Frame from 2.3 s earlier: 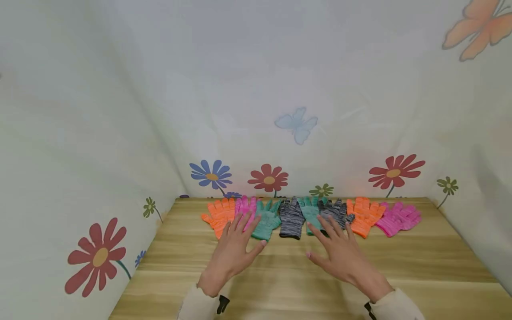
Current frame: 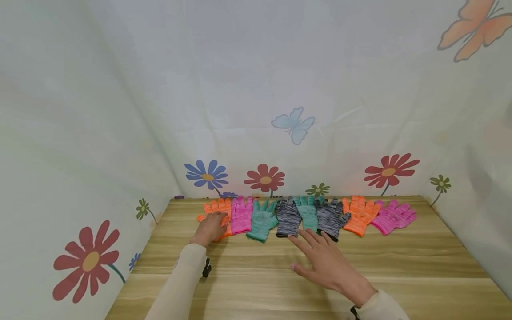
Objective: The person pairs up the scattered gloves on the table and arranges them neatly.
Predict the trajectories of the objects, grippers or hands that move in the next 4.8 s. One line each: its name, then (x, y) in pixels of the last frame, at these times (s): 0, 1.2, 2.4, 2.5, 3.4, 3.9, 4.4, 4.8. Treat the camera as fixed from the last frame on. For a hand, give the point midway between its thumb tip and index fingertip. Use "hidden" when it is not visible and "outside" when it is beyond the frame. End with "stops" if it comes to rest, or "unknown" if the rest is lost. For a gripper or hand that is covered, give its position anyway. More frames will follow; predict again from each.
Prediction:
orange knit glove: (218, 212) (221, 216) (249, 222) (252, 224) (272, 247) (276, 264) (275, 271) (273, 277)
left hand: (223, 219) (219, 216) (241, 222) (244, 226) (262, 251) (268, 263) (271, 277) (269, 288)
right hand: (283, 247) (277, 245) (274, 234) (274, 234) (274, 244) (279, 258) (277, 262) (278, 275)

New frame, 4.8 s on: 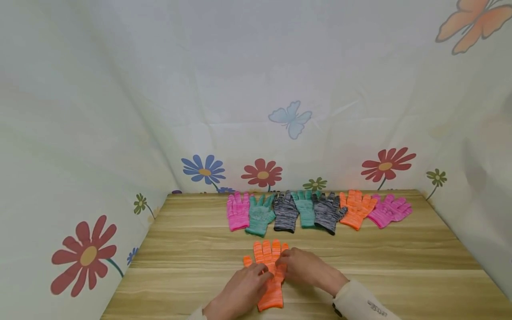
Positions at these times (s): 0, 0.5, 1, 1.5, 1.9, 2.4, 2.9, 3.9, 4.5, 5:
left hand: (265, 281) (264, 291) (263, 305) (263, 305) (263, 295) (254, 262) (248, 240) (255, 245) (262, 284) (267, 300)
right hand: (274, 268) (273, 266) (268, 268) (269, 268) (272, 265) (278, 257) (284, 252) (317, 238) (337, 224) (346, 212)

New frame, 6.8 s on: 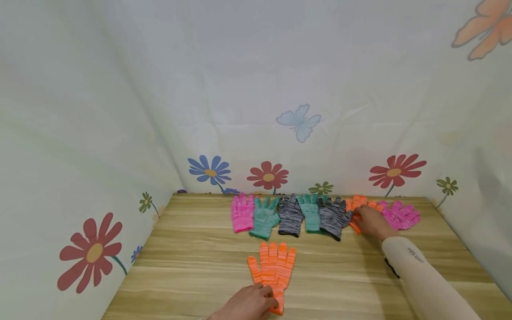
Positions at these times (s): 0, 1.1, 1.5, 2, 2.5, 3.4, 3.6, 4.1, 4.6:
orange knit glove: (358, 210) (366, 205) (356, 209) (344, 209) (328, 220) (294, 229) (290, 230) (282, 243) (276, 257)
right hand: (344, 216) (361, 199) (359, 200) (348, 202) (330, 212) (292, 222) (288, 224) (279, 236) (272, 254)

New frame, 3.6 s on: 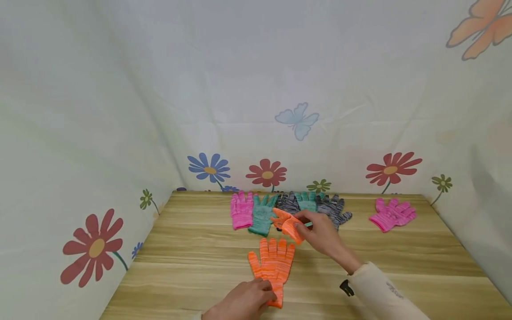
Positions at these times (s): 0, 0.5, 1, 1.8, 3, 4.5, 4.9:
orange knit glove: (288, 224) (280, 237) (275, 251) (278, 249) (272, 258) (267, 266) (273, 268)
left hand: (268, 303) (268, 303) (266, 303) (260, 305) (255, 298) (265, 297) (267, 265)
right hand: (286, 220) (277, 232) (271, 249) (268, 270) (262, 286) (270, 263) (273, 258)

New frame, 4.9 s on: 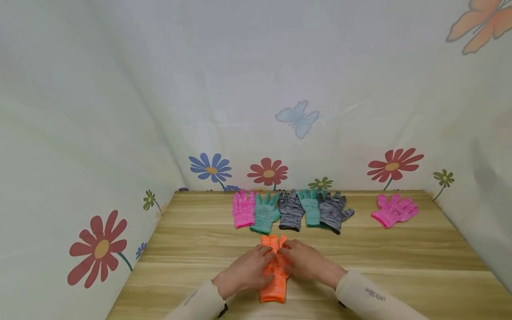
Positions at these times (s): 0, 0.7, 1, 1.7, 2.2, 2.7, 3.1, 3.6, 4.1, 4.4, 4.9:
orange knit glove: (276, 266) (276, 266) (275, 266) (258, 266) (241, 261) (227, 255) (221, 255) (217, 261) stops
left hand: (270, 263) (275, 269) (273, 274) (255, 276) (239, 271) (223, 265) (216, 261) (226, 236) (240, 212) (241, 209) (241, 214)
right hand: (276, 257) (280, 255) (287, 251) (298, 255) (302, 253) (306, 251) unknown

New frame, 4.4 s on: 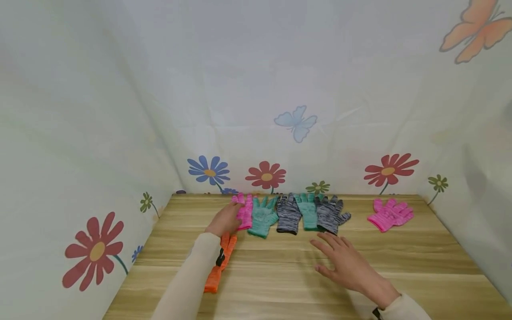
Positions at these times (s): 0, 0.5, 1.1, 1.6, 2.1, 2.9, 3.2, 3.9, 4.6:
pink knit glove: (245, 212) (243, 212) (244, 212) (245, 208) (255, 208) (269, 229) (274, 242) (279, 267) (278, 268)
left hand: (238, 212) (238, 217) (237, 210) (237, 203) (246, 205) (261, 222) (266, 234) (273, 265) (271, 278)
right hand: (305, 251) (300, 253) (290, 249) (279, 232) (271, 223) (269, 225) (271, 238) (280, 258) (280, 270)

